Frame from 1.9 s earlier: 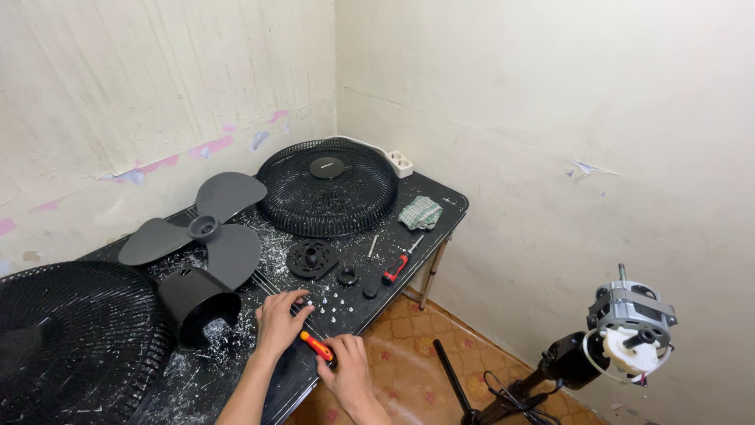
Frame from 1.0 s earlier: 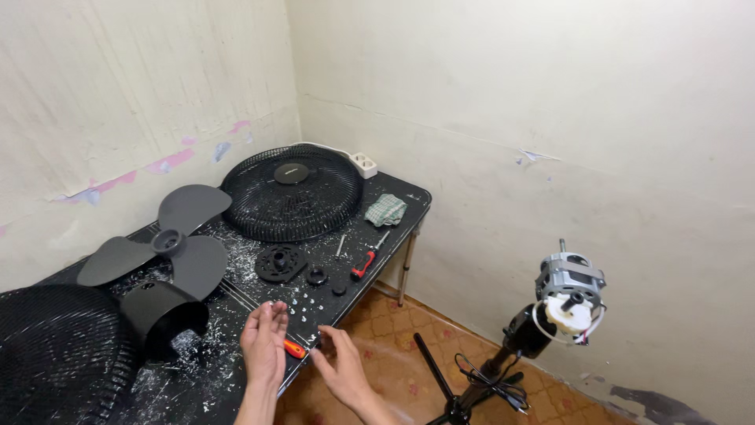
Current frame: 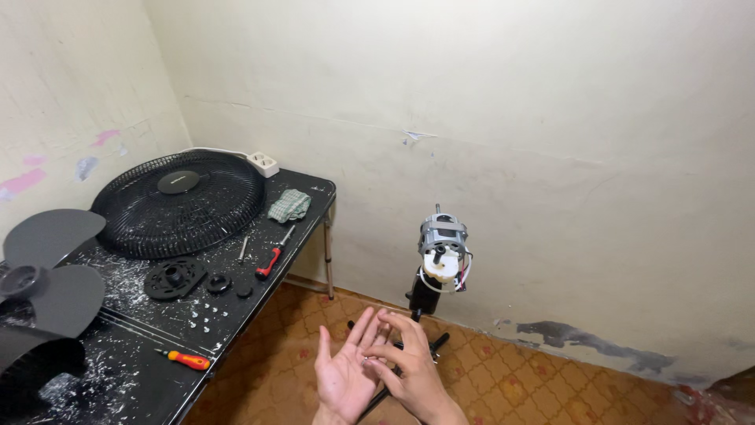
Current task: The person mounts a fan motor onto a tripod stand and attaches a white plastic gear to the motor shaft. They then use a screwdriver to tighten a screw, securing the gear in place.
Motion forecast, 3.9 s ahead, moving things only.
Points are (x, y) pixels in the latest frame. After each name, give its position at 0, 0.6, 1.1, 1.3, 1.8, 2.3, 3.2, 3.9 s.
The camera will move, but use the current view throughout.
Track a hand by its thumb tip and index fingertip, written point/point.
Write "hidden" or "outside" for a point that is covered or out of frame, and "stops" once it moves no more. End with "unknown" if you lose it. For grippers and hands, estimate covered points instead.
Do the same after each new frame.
red and orange screwdriver: (185, 359) (185, 359) (185, 359) (185, 359) (185, 359) (185, 359) (195, 347) (423, 361)
small silver screw: (366, 358) (366, 349) (369, 352) (369, 357) (257, 364) (158, 371) (129, 388) (383, 304)
left hand: (321, 327)/(372, 312) (314, 314)/(377, 286) (322, 315)/(386, 296) (329, 312)/(388, 295) (313, 334)/(321, 331) (146, 376)/(157, 372) (120, 396)/(133, 388) (372, 300)/(382, 303)
right hand: (371, 367)/(370, 352) (379, 381)/(382, 349) (371, 367)/(372, 347) (370, 364)/(377, 353) (323, 339)/(327, 326) (209, 361)/(210, 353) (202, 355)/(203, 345) (422, 364)/(423, 354)

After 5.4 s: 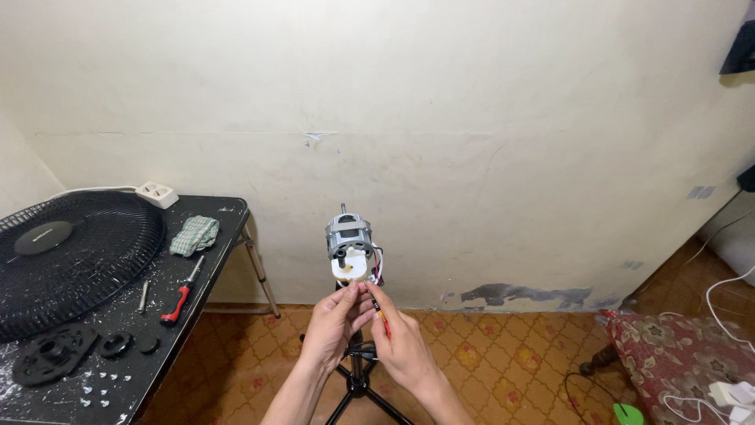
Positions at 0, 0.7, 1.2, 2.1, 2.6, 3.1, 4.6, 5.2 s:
red and orange screwdriver: (382, 321) (380, 301) (370, 285) (363, 273) (370, 268) (393, 263) (381, 267) (379, 263)
small silver screw: (363, 286) (365, 267) (358, 258) hidden hidden hidden hidden hidden
left hand: (351, 284)/(369, 287) (349, 281)/(324, 243) (353, 286)/(352, 226) (352, 281)/(352, 234) (361, 279)/(347, 232) (372, 273)/(349, 232) (369, 277)/(347, 235) (368, 276)/(344, 236)
right hand: (377, 317)/(372, 281) (374, 298)/(372, 265) (365, 283)/(361, 255) (360, 273)/(368, 254) (371, 274)/(370, 259) (388, 262)/(390, 254) (382, 270)/(389, 272) (387, 276)/(388, 262)

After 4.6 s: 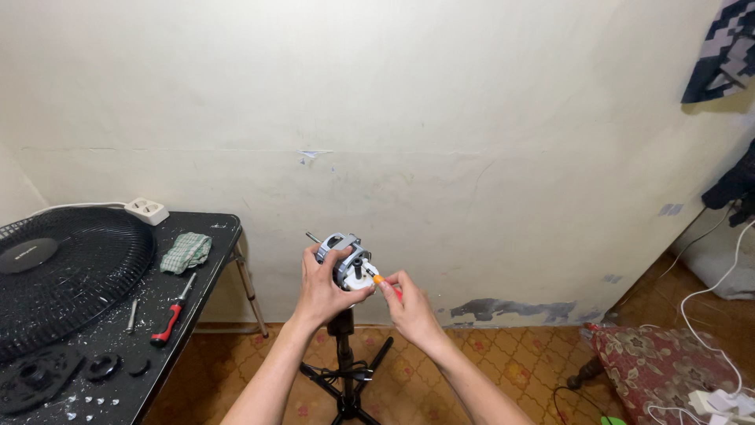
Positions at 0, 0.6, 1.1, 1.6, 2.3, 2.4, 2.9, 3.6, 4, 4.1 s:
red and orange screwdriver: (381, 281) (381, 277) (387, 283) (369, 287) (347, 300) (343, 296) (355, 295) (347, 289) (341, 282) (340, 281)
left hand: (369, 290)/(347, 249) (368, 290)/(344, 250) (365, 294)/(343, 250) (357, 300)/(344, 253) (335, 304)/(339, 257) (333, 303)/(339, 257) (337, 295)/(332, 242) (349, 317)/(339, 295) (341, 310)/(333, 291) (339, 309)/(331, 290)
right hand: (382, 283)/(388, 285) (388, 289)/(388, 275) (392, 298)/(404, 273) (378, 305)/(371, 288) (342, 334)/(338, 316) (332, 334)/(330, 309) (343, 316)/(352, 284) (362, 302)/(352, 275) (350, 262)/(350, 212) (347, 261)/(344, 215)

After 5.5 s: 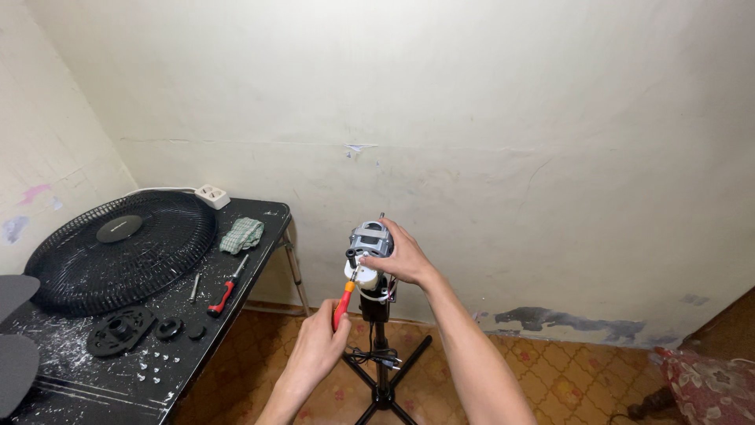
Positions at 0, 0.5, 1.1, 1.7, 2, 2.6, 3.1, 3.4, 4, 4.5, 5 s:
red and orange screwdriver: (344, 299) (336, 272) (349, 244) (360, 283) (357, 288) (341, 317) (351, 325) (356, 315) (325, 309) (329, 290) (337, 292)
black fan stand with bare motor: (368, 269) (376, 270) (378, 271) (382, 274) (383, 279) (373, 302) (371, 294) (376, 287) (384, 285) (372, 284) (378, 282)
left hand: (344, 314)/(338, 306) (369, 298)/(340, 263) (375, 293)/(366, 236) (388, 312)/(373, 274) (389, 314)/(376, 280) (382, 335)/(353, 309) (393, 333)/(360, 320) (387, 330)/(368, 297) (314, 319)/(317, 315) (323, 299)/(325, 284) (333, 304)/(335, 287)
right hand: (364, 263)/(381, 220) (374, 267)/(381, 220) (382, 270)/(390, 224) (385, 267)/(389, 225) (388, 272)/(388, 229) (378, 298)/(377, 248) (372, 291)/(386, 246) (372, 281)/(404, 246) (378, 280)/(414, 251) (364, 281)/(404, 253) (369, 280)/(409, 254)

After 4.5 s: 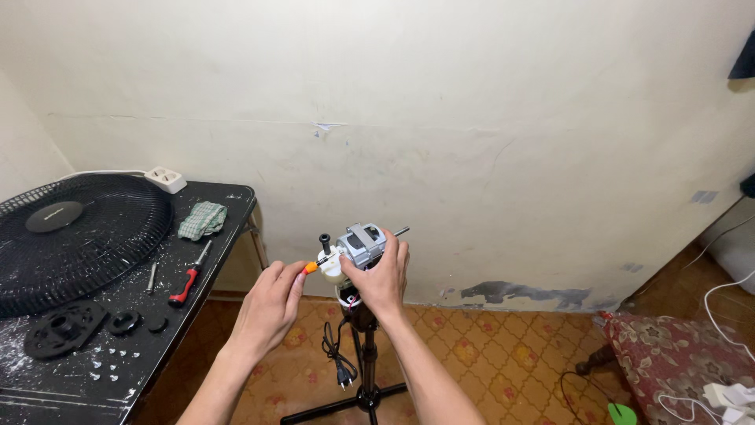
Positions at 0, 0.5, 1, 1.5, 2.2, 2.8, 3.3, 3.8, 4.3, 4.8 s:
red and orange screwdriver: (309, 269) (317, 271) (324, 270) (328, 269) (323, 262) (326, 267) (323, 267) (325, 272) stops
left hand: (303, 278)/(304, 264) (313, 283)/(314, 266) (321, 283)/(320, 265) (324, 284)/(325, 262) (319, 267)/(315, 261) (323, 270)/(319, 271) (327, 271)/(317, 272) (324, 270)/(315, 284) (327, 279)/(314, 275) (321, 273)/(310, 294)

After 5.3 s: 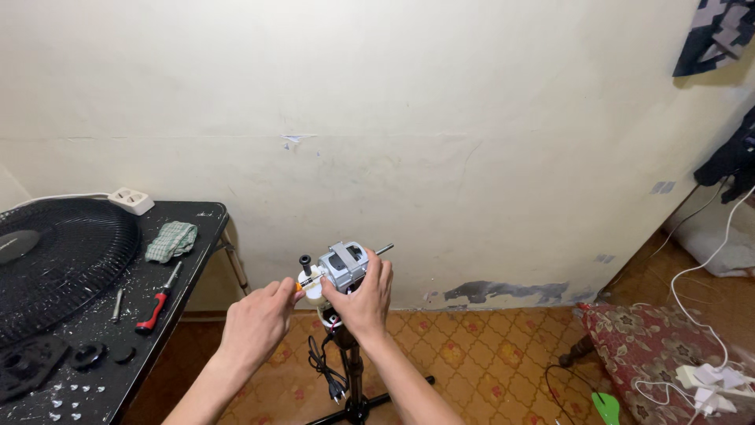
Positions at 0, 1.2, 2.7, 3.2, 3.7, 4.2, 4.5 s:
left hand: (298, 295)/(284, 294) (298, 293)/(286, 310) (301, 297)/(288, 298) (297, 291)/(286, 303) (303, 302)/(288, 300) (301, 294)/(294, 311) (306, 293)/(295, 309)

